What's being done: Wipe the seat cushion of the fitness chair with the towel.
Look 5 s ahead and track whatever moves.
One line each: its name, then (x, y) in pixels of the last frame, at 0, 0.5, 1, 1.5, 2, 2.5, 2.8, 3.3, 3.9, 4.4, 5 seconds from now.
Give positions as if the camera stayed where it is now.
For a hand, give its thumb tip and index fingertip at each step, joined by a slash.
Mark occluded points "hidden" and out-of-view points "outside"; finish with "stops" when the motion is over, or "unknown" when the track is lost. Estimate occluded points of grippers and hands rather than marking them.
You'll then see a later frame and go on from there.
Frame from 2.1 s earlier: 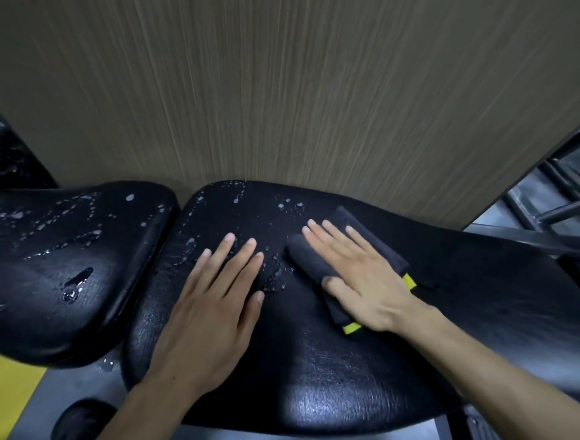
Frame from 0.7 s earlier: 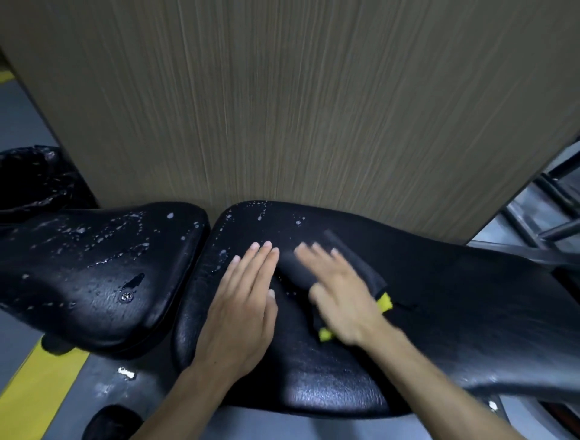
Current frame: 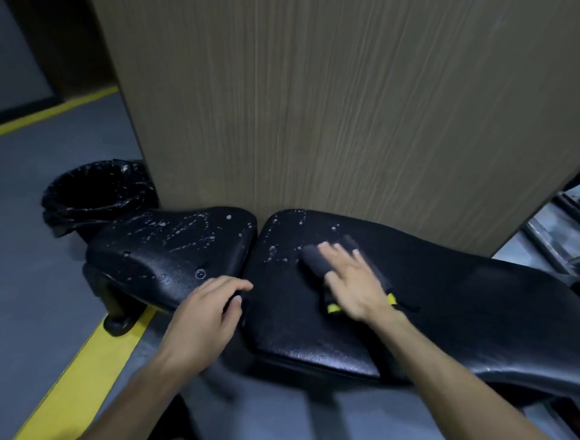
dark gray towel with yellow trim: (349, 274) (324, 276) (293, 250) (275, 269) (281, 252) (290, 226) (295, 228) (323, 225) (431, 254) (271, 253) (268, 317)
left hand: (236, 299)/(250, 288) (219, 310)/(247, 303) (211, 300)/(239, 305) (217, 295)/(241, 295) (226, 280)/(248, 280) (241, 253)/(259, 256) (260, 248)/(278, 254) (253, 235)/(269, 245) (258, 222)/(271, 229) (207, 198)/(227, 200) (197, 216)/(222, 218)
right hand: (334, 272)/(323, 243) (306, 282)/(295, 247) (273, 257)/(262, 227) (263, 286)/(238, 255) (269, 263)/(247, 243) (277, 221)/(266, 207) (278, 229)/(271, 210) (304, 217)/(308, 205) (404, 235)/(413, 226) (247, 255)/(242, 235) (242, 325)/(231, 291)

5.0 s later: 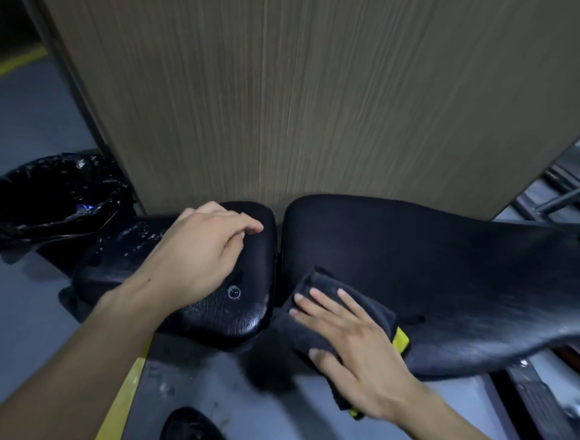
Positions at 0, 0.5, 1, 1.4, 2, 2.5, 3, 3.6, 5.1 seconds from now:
dark gray towel with yellow trim: (343, 336) (347, 378) (345, 315) (332, 331) (247, 301) (210, 337) (166, 324) (155, 325) (125, 225)
left hand: (237, 229)/(262, 226) (232, 277)/(262, 273) (174, 285)/(214, 274) (52, 338)/(111, 321) (87, 279)/(131, 268) (76, 259)/(114, 253) (51, 237)/(89, 230) (16, 239)/(51, 234) outside/(23, 208)
right hand: (313, 351)/(288, 311) (311, 389)/(305, 333) (307, 305)/(322, 266) (295, 319)/(308, 276) (209, 287)/(238, 251) (173, 325)/(205, 282) (134, 310)/(162, 269) (132, 324)/(149, 279) (76, 221)/(101, 220)

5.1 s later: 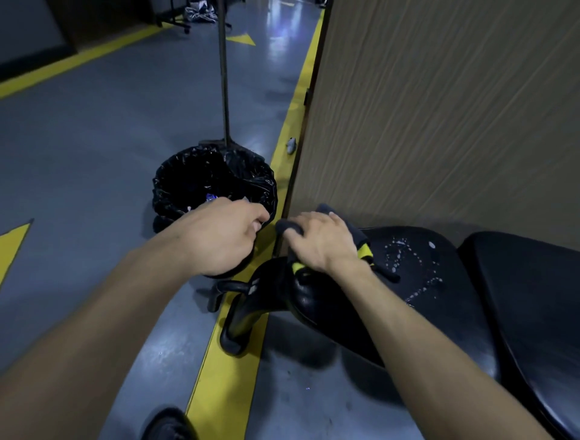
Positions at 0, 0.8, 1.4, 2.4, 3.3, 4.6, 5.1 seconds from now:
dark gray towel with yellow trim: (324, 239) (344, 285) (444, 298) (484, 323) (444, 269) (484, 329) (475, 297)
left hand: (253, 217)/(268, 214) (271, 223)/(284, 218) (309, 258)/(319, 251) (331, 281)/(329, 255) (322, 247)/(315, 223) (308, 249)/(303, 231) (306, 249)/(305, 232)
right hand: (289, 229)/(292, 228) (316, 289)/(309, 255) (419, 293)/(411, 252) (451, 305)/(467, 268) (426, 261)/(411, 229) (454, 316)/(461, 277) (448, 283)/(454, 251)

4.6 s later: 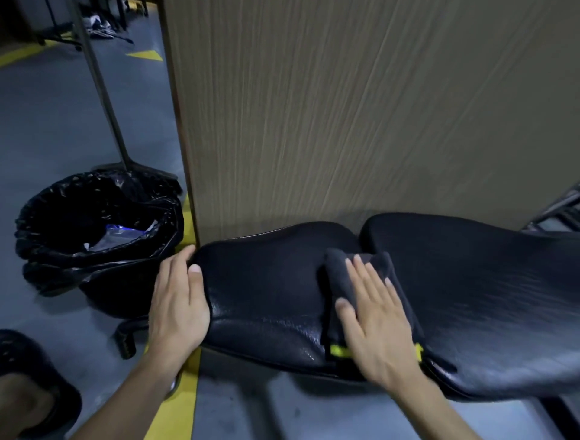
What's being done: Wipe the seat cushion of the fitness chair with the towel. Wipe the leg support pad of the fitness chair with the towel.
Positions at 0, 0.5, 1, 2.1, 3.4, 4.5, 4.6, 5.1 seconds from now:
dark gray towel with yellow trim: (371, 307) (365, 277) (308, 329) (411, 394) (548, 348) (353, 230) (351, 231) (335, 226)
left hand: (193, 266)/(193, 247) (194, 266)/(195, 248) (146, 284)/(152, 262) (191, 344)/(215, 323) (326, 334)/(349, 329) (218, 239)/(226, 233) (215, 240)/(225, 233) (210, 239)/(218, 231)
right hand: (343, 301)/(349, 262) (337, 270)/(344, 238) (256, 345)/(279, 287) (421, 398)/(379, 370) (563, 357)/(536, 330) (331, 204)/(326, 223) (333, 210)/(329, 221) (323, 205)/(325, 215)

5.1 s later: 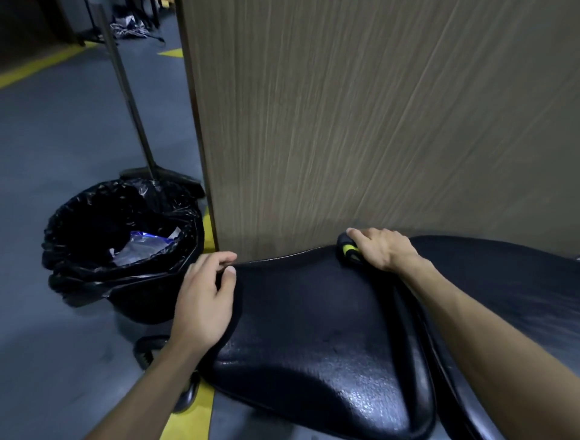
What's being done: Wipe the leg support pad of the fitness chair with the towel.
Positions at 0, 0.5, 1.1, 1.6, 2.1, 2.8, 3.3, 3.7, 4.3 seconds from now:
dark gray towel with yellow trim: (364, 250) (286, 259) (366, 253) (312, 245) (326, 244) (228, 261) (183, 333) (176, 341) (192, 376)
left hand: (228, 267)/(237, 257) (214, 268)/(225, 249) (218, 267)/(230, 251) (218, 265)/(229, 248) (214, 265)/(221, 244) (138, 264)/(145, 241) (98, 281)/(106, 258) (65, 335)/(76, 308) outside/(34, 437)
right hand: (352, 227)/(353, 236) (264, 244)/(282, 245) (353, 261)/(381, 256) (290, 238)/(313, 242) (310, 242)/(332, 251) (203, 256)/(218, 256) (154, 346)/(187, 336) (142, 380)/(181, 337) outside/(192, 388)

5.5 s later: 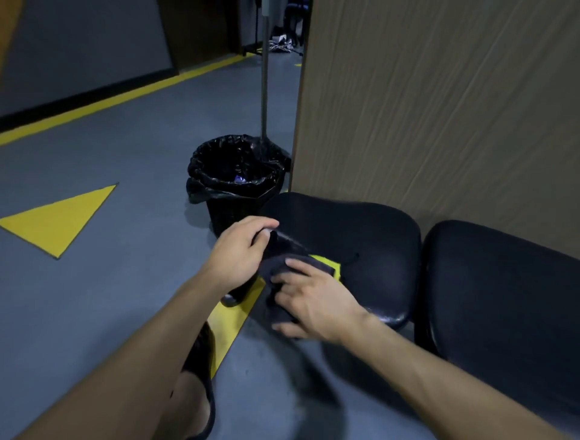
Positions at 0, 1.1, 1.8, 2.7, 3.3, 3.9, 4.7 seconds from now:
dark gray towel with yellow trim: (297, 286) (366, 334) (465, 390) (471, 337) (518, 394) (425, 377) (516, 414)
left hand: (266, 228)/(278, 221) (364, 260)/(374, 257) (361, 261)/(371, 259) (356, 262)/(368, 259) (371, 271)/(379, 276) (456, 323)/(470, 331) (530, 355)/(554, 373)
right hand: (276, 326)/(286, 302) (401, 323)/(410, 333) (522, 393)/(533, 373) (427, 330)/(463, 313) (472, 367)/(530, 362) (468, 386)/(492, 435) outside

